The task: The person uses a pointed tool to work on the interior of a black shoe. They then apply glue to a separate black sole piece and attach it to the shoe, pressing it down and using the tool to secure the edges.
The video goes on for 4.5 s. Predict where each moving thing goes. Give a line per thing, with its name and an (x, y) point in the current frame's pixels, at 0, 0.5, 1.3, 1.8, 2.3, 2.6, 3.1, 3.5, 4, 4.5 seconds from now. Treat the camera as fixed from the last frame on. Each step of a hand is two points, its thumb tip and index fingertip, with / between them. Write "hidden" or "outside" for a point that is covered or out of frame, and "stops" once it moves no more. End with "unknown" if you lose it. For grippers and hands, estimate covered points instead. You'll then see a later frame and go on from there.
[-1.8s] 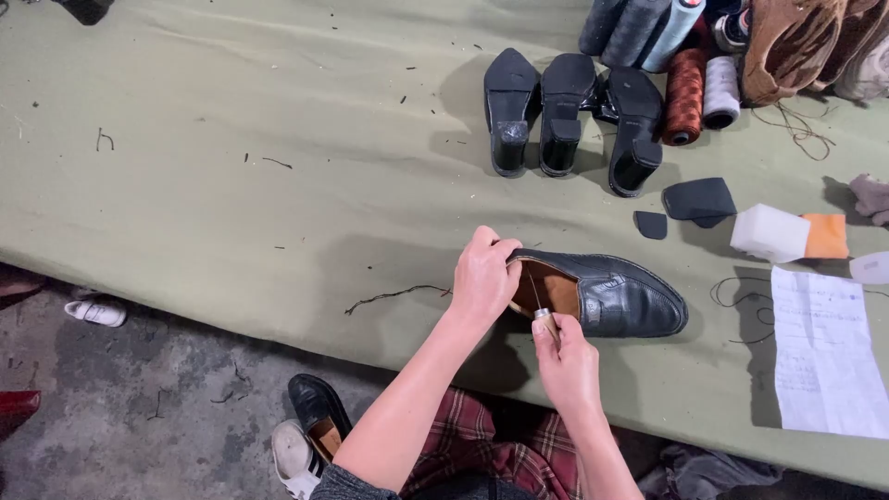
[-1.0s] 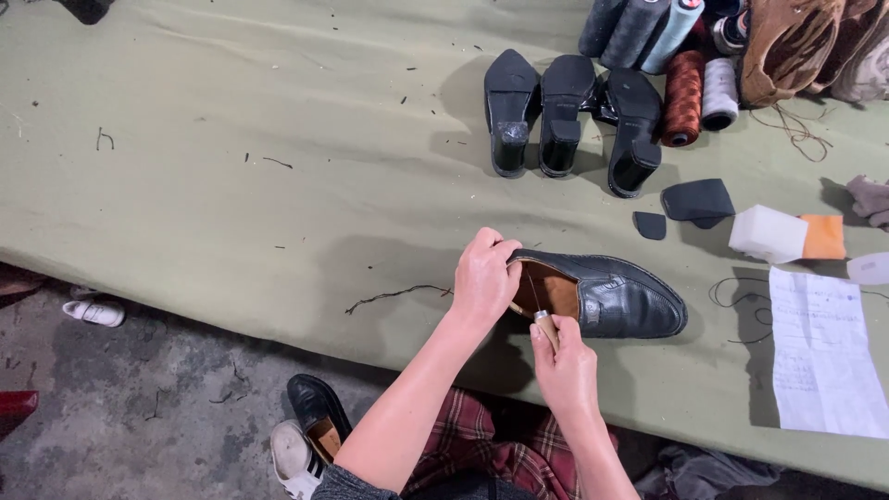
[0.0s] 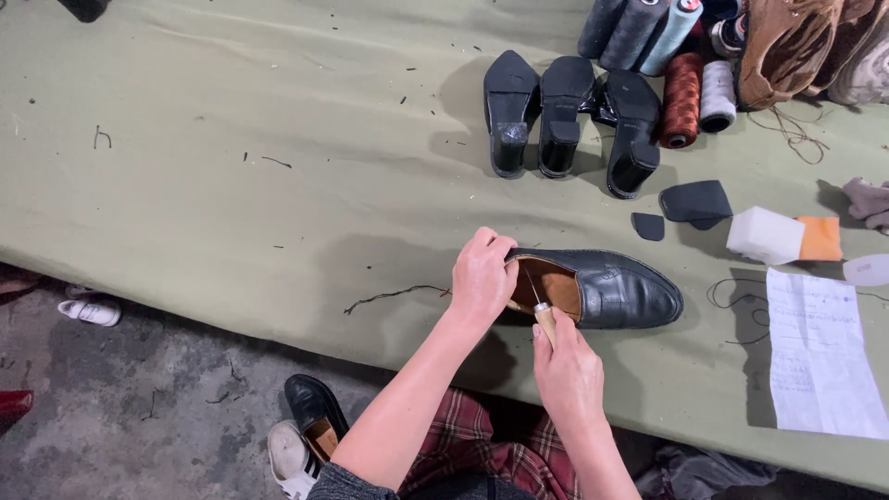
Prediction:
black leather loafer: (588, 287) (586, 281) (585, 279) (584, 277) (582, 278) (585, 278) (587, 303) (578, 308) (577, 312) (579, 317)
wooden-handled awl: (543, 312) (545, 301) (556, 297) (560, 297) (556, 300) (561, 313) (611, 361) (579, 359) (555, 345) (554, 354)
left hand: (501, 259)/(510, 251) (499, 259)/(507, 255) (498, 262)/(507, 255) (497, 262)/(505, 254) (497, 262)/(504, 251) (495, 263)/(504, 251) (504, 295)/(513, 281) (508, 331)/(507, 300) (508, 333)/(500, 307) (503, 319)/(501, 316)
right hand: (539, 332)/(554, 313) (546, 323)/(545, 296) (562, 322)/(570, 300) (564, 319)/(578, 308) (562, 324)/(574, 314) (576, 333)/(578, 326) (569, 378)/(581, 378) (545, 352)/(553, 353) (525, 336)/(530, 327) (522, 343)/(529, 336)

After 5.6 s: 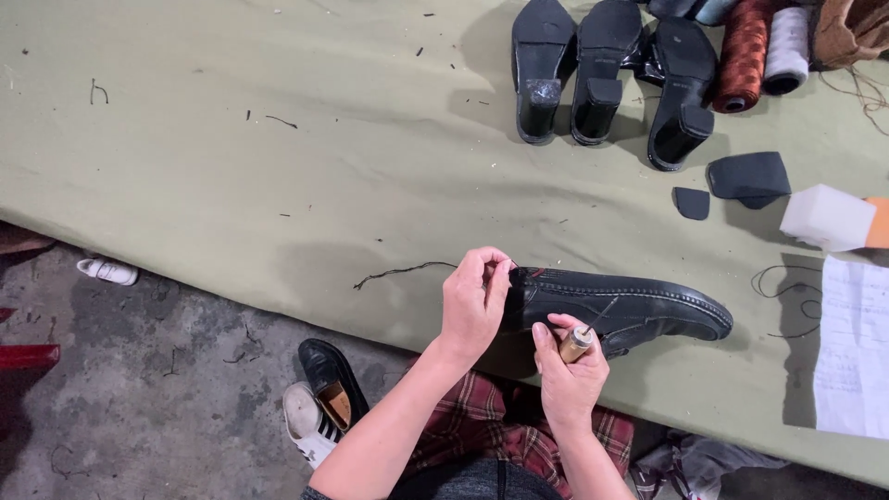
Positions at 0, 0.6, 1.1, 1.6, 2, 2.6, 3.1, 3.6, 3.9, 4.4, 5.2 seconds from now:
black leather loafer: (614, 307) (613, 304) (612, 304) (609, 304) (608, 305) (608, 305) (609, 305) (612, 304) (609, 306) (612, 295) (607, 259)
wooden-handled awl: (578, 342) (579, 339) (580, 339) (579, 341) (578, 338) (578, 339) (574, 337) (577, 339) (576, 339) (587, 340) (621, 318)
left hand: (502, 265)/(505, 265) (486, 262)/(490, 263) (481, 270)/(484, 270) (448, 290)/(453, 295) (386, 275)/(391, 276) (528, 289)/(533, 272) (532, 283)/(535, 305) (534, 285)/(540, 291) (535, 285)/(538, 288) (540, 270)/(543, 273) (560, 250)/(555, 235)
right hand: (539, 328)/(550, 321) (540, 325)/(551, 318) (540, 325)/(551, 318) (541, 325)/(552, 319) (540, 324)/(550, 320) (539, 325)/(550, 320) (536, 333)/(549, 323) (539, 329)/(549, 320) (538, 326)/(549, 322) (550, 328)/(560, 315) (580, 315)/(590, 295)

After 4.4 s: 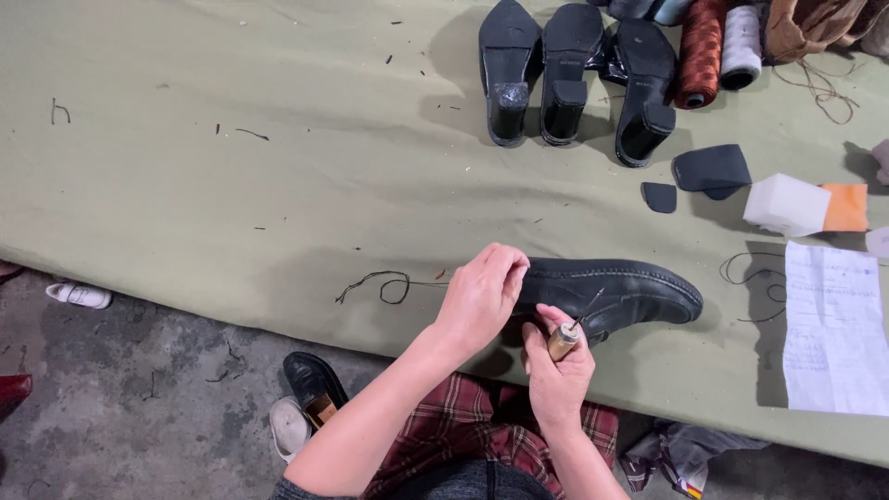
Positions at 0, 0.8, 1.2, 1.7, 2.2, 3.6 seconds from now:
black leather loafer: (586, 290) (581, 255) (581, 253) (584, 253) (590, 265) (550, 239)
wooden-handled awl: (565, 336) (596, 312) (600, 299) (569, 287) (572, 302) (578, 335)
left hand: (516, 270)/(518, 272) (535, 249)/(530, 235) (500, 243)/(509, 255) (511, 231)/(527, 232) (513, 248)/(527, 263) (485, 230)/(500, 220)
right hand: (529, 326)/(538, 313) (557, 312)/(565, 292) (596, 306)/(610, 273) (565, 296)/(579, 283) (568, 314)/(581, 295) (573, 353)/(579, 321)

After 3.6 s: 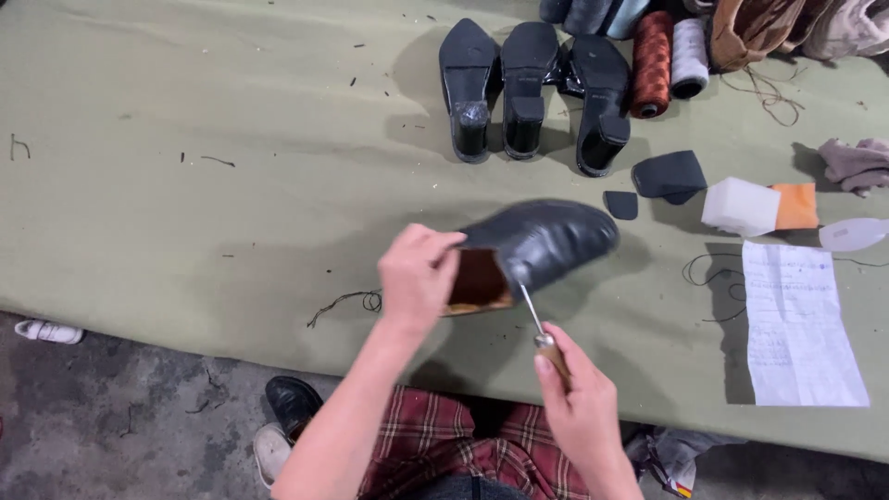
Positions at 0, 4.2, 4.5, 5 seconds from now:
black leather loafer: (511, 253) (329, 151) stops
wooden-handled awl: (546, 344) (622, 262) stops
black pointed-toe heeled shoe: (469, 90) (456, 70) (452, 88) (453, 146)
black pointed sole piece: (468, 44) (444, 42) (441, 45) (441, 67)
left hand: (448, 247)/(461, 237) (455, 103)/(429, 84) (442, 138)/(419, 110) (448, 235)/(427, 191)

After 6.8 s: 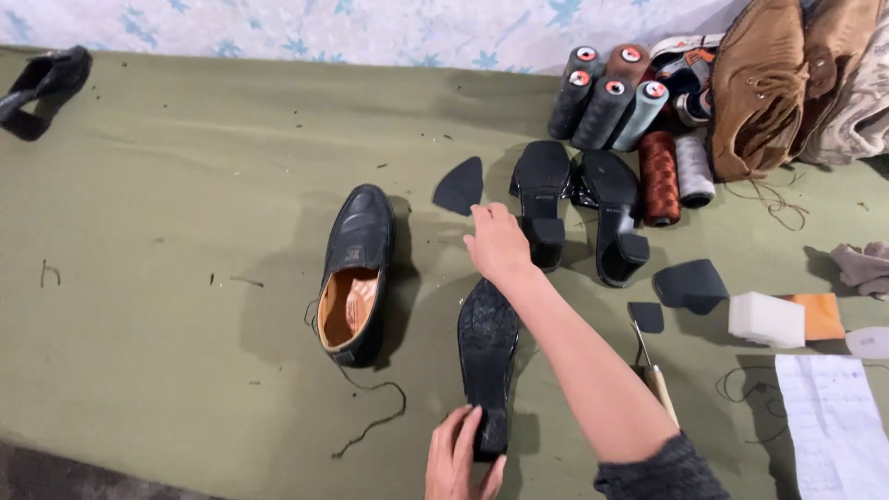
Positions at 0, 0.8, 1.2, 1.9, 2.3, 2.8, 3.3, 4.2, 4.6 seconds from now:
black pointed-toe heeled shoe: (488, 358) (495, 358) (489, 365) (479, 370) (493, 377) (534, 368) (540, 361) (541, 364) (541, 368)
black pointed sole piece: (460, 187) (454, 183) (448, 186) (500, 227) (578, 365) (648, 399) (624, 413) (592, 392) (599, 330)
left hand: (500, 452)/(479, 408) (496, 415)/(494, 411) (479, 427)/(479, 413) (484, 462)/(455, 418) (503, 468)/(472, 423) (539, 466)/(514, 418) (541, 452)/(518, 409) (535, 458)/(515, 412) (544, 463)/(523, 423)
right hand: (471, 238)/(479, 211) (448, 208)/(468, 170) (449, 212)/(474, 168) (488, 261)/(508, 193) (583, 370)/(582, 319) (671, 414)/(668, 377) (647, 444)/(653, 406) (615, 425)/(619, 392) (620, 363)/(629, 347)

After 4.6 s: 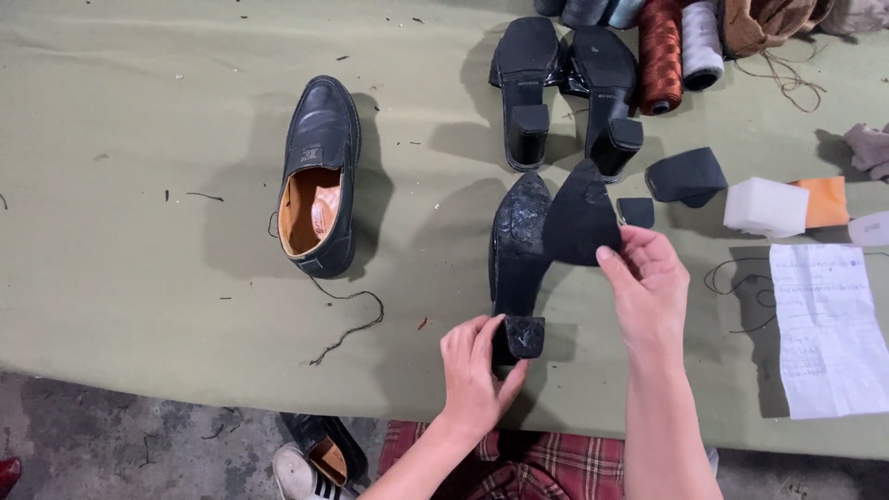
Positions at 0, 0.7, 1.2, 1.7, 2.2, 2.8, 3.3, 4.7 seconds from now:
black pointed sole piece: (581, 217) (528, 223) (523, 223) (519, 226) (518, 225) (518, 224) (519, 226) (530, 210)
translucent glue bottle: (871, 229) (871, 229) (871, 229) (871, 229) (871, 229) (871, 229) (871, 229) (860, 196)
left hand: (522, 356)/(499, 319) (522, 365)/(499, 329) (526, 372)/(493, 319) (531, 369)/(499, 319) (525, 364)/(499, 326) (525, 364)/(498, 326) (519, 365)/(494, 325) (542, 250)/(516, 182)
right hand: (602, 252)/(613, 234) (552, 241)/(566, 208) (543, 243)/(552, 213) (534, 249)/(547, 220) (537, 252)/(550, 228) (542, 252)/(553, 226) (637, 227)/(654, 203) (798, 213)/(841, 193)

